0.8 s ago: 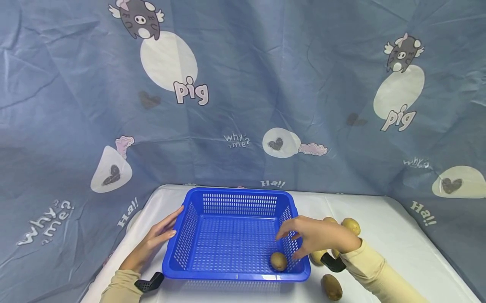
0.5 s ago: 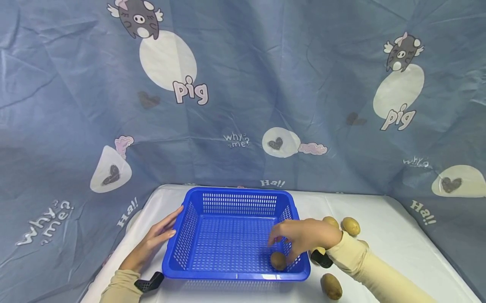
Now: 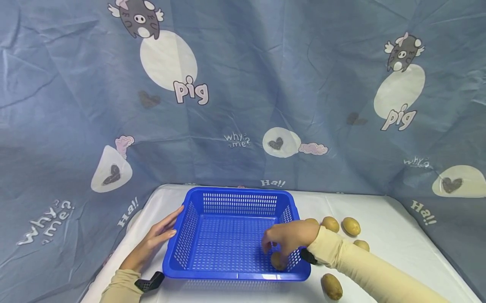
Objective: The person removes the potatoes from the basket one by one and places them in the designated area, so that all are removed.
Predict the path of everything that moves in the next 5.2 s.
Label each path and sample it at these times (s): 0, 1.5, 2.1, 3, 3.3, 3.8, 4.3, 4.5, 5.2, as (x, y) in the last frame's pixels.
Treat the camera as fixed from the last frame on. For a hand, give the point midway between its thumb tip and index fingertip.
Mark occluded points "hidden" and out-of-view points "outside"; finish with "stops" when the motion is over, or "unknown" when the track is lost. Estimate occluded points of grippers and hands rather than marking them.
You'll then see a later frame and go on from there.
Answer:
small yellow potato: (278, 261) (267, 251) (266, 248) (279, 240) (287, 240) (304, 243) (323, 248) (327, 253) (347, 274)
right hand: (269, 261) (261, 255) (258, 251) (272, 242) (281, 241) (299, 245) (320, 250) (325, 254) (341, 273)

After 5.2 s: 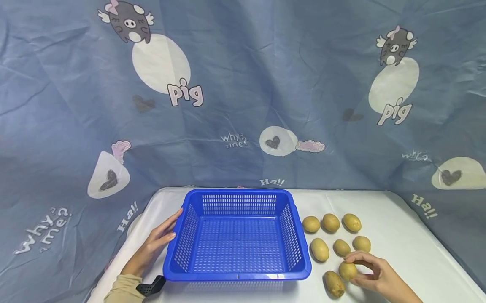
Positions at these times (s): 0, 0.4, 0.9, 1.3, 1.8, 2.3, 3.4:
small yellow potato: (348, 270) (352, 277) (355, 277) (356, 279) (357, 280) (354, 277) (353, 279)
right hand: (343, 270) (349, 277) (349, 273) (348, 276) (352, 275) (349, 272) unknown

